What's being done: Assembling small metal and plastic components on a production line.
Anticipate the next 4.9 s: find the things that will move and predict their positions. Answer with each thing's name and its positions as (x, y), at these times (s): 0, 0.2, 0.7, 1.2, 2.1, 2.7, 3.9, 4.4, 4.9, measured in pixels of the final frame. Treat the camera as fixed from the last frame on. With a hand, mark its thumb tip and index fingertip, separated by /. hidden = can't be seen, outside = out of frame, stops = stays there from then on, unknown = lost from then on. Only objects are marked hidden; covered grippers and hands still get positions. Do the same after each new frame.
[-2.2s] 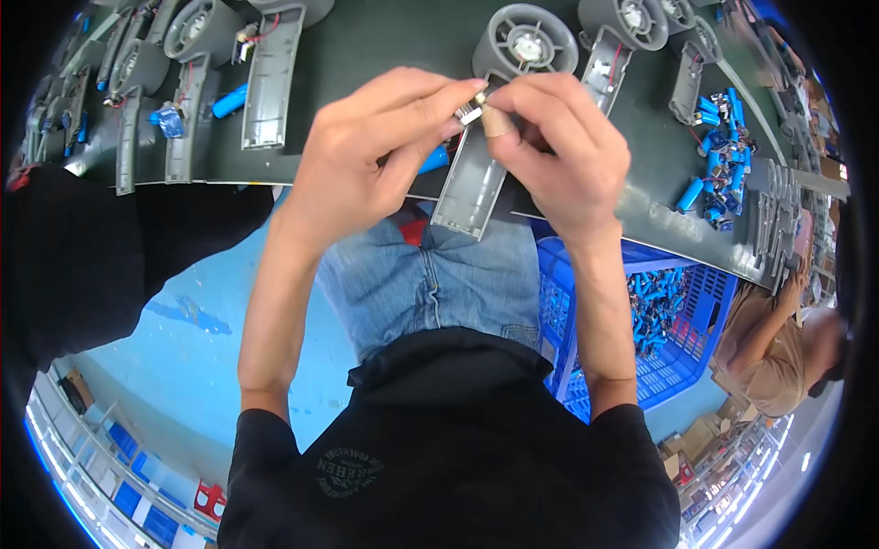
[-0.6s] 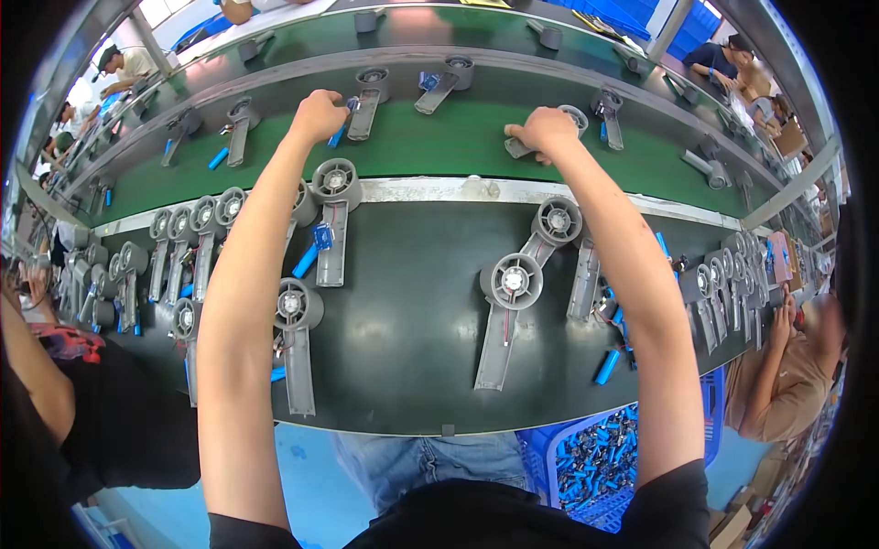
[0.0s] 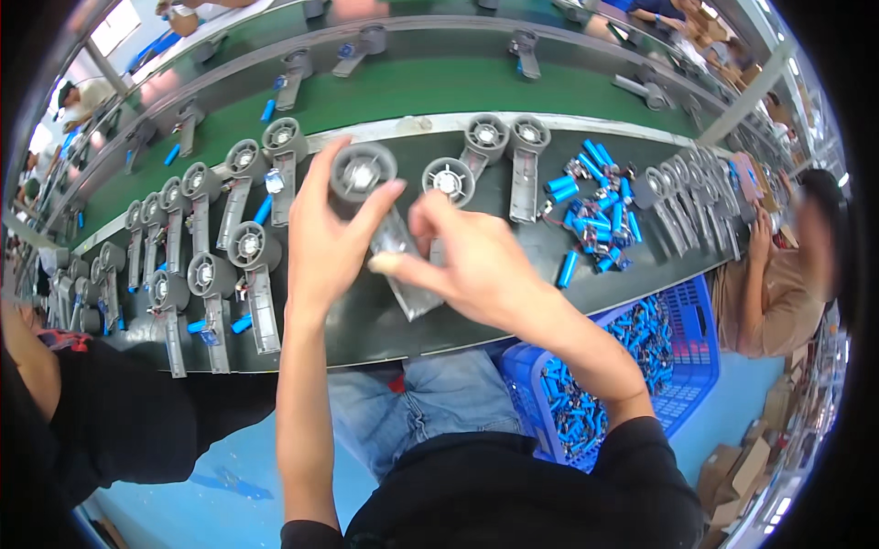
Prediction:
gray fan housing: (380, 217) (383, 285) (382, 293) (384, 287) (384, 287) (384, 287) (384, 287) (374, 206) (343, 142)
blue battery with circuit board: hidden hidden (564, 200) (378, 329) (350, 309) (367, 297) (369, 310) (337, 204) hidden
left hand: (398, 179)/(353, 132) (391, 265)/(354, 223) (387, 265)/(353, 218) (367, 331)/(353, 298) (372, 318)/(369, 307) (365, 312)/(357, 281) (365, 311)/(366, 283) (334, 213)/(333, 195) (321, 165)/(305, 140)
right hand: (405, 239)/(436, 211) (571, 189)/(568, 179) (586, 204)/(589, 183) (407, 318)/(396, 284) (387, 301)/(376, 291) (380, 295)/(379, 291) (377, 290)/(377, 283) (378, 233)/(405, 245) (396, 111)/(419, 128)

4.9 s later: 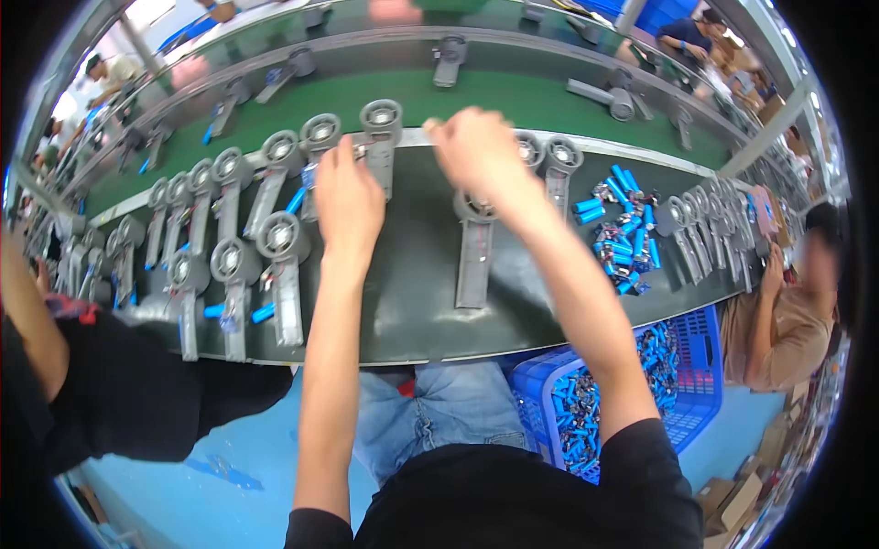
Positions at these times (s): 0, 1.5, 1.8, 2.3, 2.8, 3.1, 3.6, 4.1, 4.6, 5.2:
gray fan housing: (607, 99) (418, 320) (422, 316) (424, 316) stops
blue battery with circuit board: hidden hidden (622, 194) (631, 189) (491, 345) (385, 340) (393, 347) (399, 351) stops
left hand: (361, 163)/(348, 137) (422, 297)/(402, 242) (428, 297)/(408, 247) (430, 295)/(409, 247) (463, 325)/(470, 248) (382, 339)/(369, 304) (426, 344)/(425, 333) (395, 331)/(394, 306) (400, 335)/(396, 305) (397, 332)/(401, 302)
right hand: (439, 118)/(459, 138) (607, 204)/(608, 183) (620, 201)/(611, 179) (637, 191)/(643, 165) (532, 328)/(495, 180) (445, 302)/(433, 259) (457, 331)/(445, 319) (419, 324)/(419, 317) (417, 320)/(415, 315) (415, 314)/(418, 309)

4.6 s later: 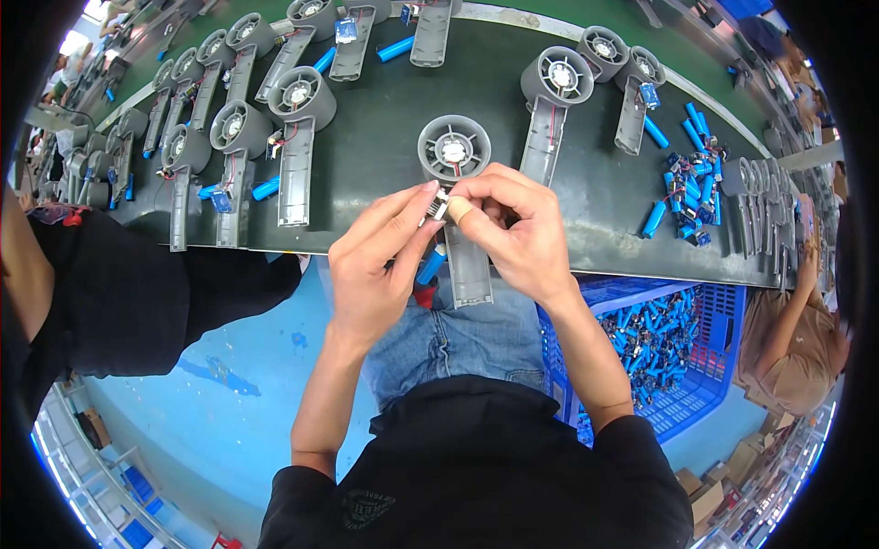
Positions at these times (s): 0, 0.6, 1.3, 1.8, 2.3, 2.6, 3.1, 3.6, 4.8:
gray fan housing: (461, 199) (461, 199) (461, 199) (388, 121) (379, 117) stops
blue battery with circuit board: (433, 251) (431, 253) (428, 254) (341, 104) (339, 170) (334, 182) stops
gray fan housing: (733, 27) (733, 27) (733, 27) (733, 27) (733, 27) outside (487, 155) (522, 206) (496, 202)
blue battery with circuit board: (654, 218) (654, 218) (654, 218) (654, 218) (654, 218) (654, 218) (654, 218) (664, 214) (663, 252)
left hand: (431, 226)/(432, 185) (427, 222)/(438, 184) (422, 218)/(440, 185) (341, 121)/(338, 89) (341, 149)/(328, 98) (348, 156)/(343, 118) (489, 146)/(428, 52) (496, 190)/(468, 118) (492, 188)/(500, 150)
right hand: (455, 209)/(453, 202) (454, 202)/(459, 194) (454, 208)/(465, 194) (389, 160)/(408, 158) outside/(629, 13) outside (515, 272)/(505, 242) (681, 214)/(685, 195) (669, 113)/(664, 96)

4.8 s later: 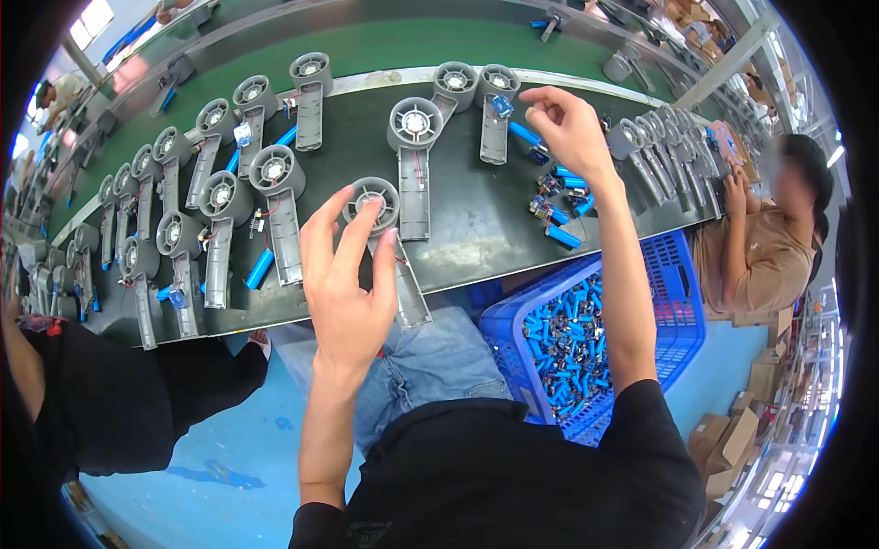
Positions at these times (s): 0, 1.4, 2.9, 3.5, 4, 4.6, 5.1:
gray fan housing: (387, 246) (387, 246) (387, 246) (387, 246) (387, 246) (388, 141) (361, 91)
blue battery with circuit board: (522, 130) hidden (375, 267) (380, 272) (380, 297) (350, 136) (341, 135)
left hand: (379, 236)/(376, 203) (381, 278)/(391, 257) (374, 271)/(365, 238) (372, 278)/(370, 242) (370, 278)/(373, 243) (351, 144)/(358, 127) (346, 88)/(341, 81)
right hand: (534, 113)/(528, 99) (439, 258)/(428, 247) (386, 249)/(387, 240) (391, 252)/(392, 244) (391, 251)/(389, 244) (402, 162)/(419, 172) (374, 91)/(381, 93)

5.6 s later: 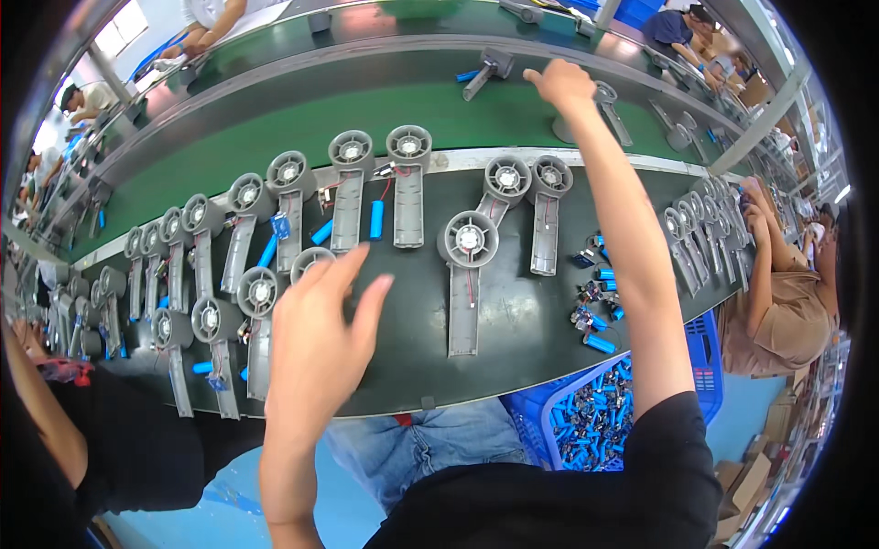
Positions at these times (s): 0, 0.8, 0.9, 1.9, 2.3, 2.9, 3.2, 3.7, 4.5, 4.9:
gray fan housing: (569, 124) (404, 372) (397, 374) (417, 363) stops
blue battery with circuit board: hidden hidden hidden (617, 239) (630, 248) (652, 264) (657, 254) (456, 383) (403, 379) (385, 377)
left hand: (378, 285)/(362, 256) (412, 432)/(395, 372) (410, 428)/(384, 372) (426, 406)/(393, 360) (422, 405)/(394, 359) (415, 405)/(387, 361) (405, 398)/(387, 361) (454, 417)/(436, 390) (403, 389)/(401, 378) (392, 388)/(380, 356)
right hand: (524, 78)/(552, 76) (566, 328)/(559, 294) (584, 317)/(586, 287) (625, 238)/(620, 237) (631, 242)/(625, 244) (665, 252)/(659, 243) (674, 236)/(659, 221) (463, 372)/(454, 351) (430, 379)/(420, 367) (418, 374)/(417, 366)

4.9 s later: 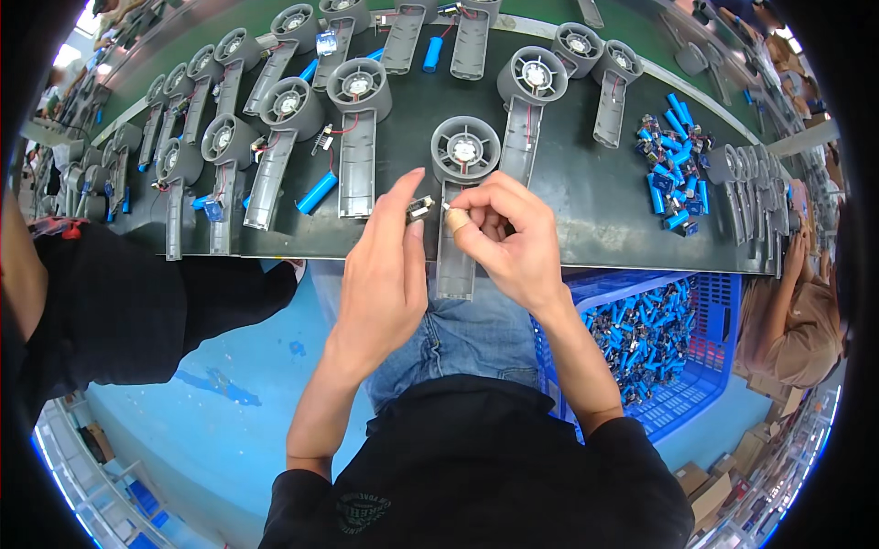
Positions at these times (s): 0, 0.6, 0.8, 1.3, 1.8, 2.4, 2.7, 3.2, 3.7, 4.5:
gray fan housing: (460, 195) (460, 195) (460, 195) (460, 195) (460, 195) (465, 188) (533, 102) outside outside outside
blue battery with circuit board: (419, 210) (437, 228) (438, 238) (438, 242) (438, 242) (432, 244) (461, 202) outside outside outside
gray fan housing: (706, 33) (706, 33) (706, 33) (706, 33) (706, 33) (706, 33) (706, 33) (706, 33) outside (487, 145)
left hand: (423, 227)/(419, 182) (432, 228)/(437, 189) (430, 229)/(438, 191) (431, 229)/(440, 192) (424, 231)/(442, 195) (427, 225)/(437, 197) (467, 118)/(483, 93) outside outside (450, 143)/(427, 78)
right hand: (455, 220)/(456, 211) (457, 217)/(458, 209) (458, 216)/(458, 209) (459, 215)/(463, 205) (456, 211)/(462, 204) (470, 239)/(478, 228) (519, 184)/(516, 185) outside outside (658, 97)/(663, 103)

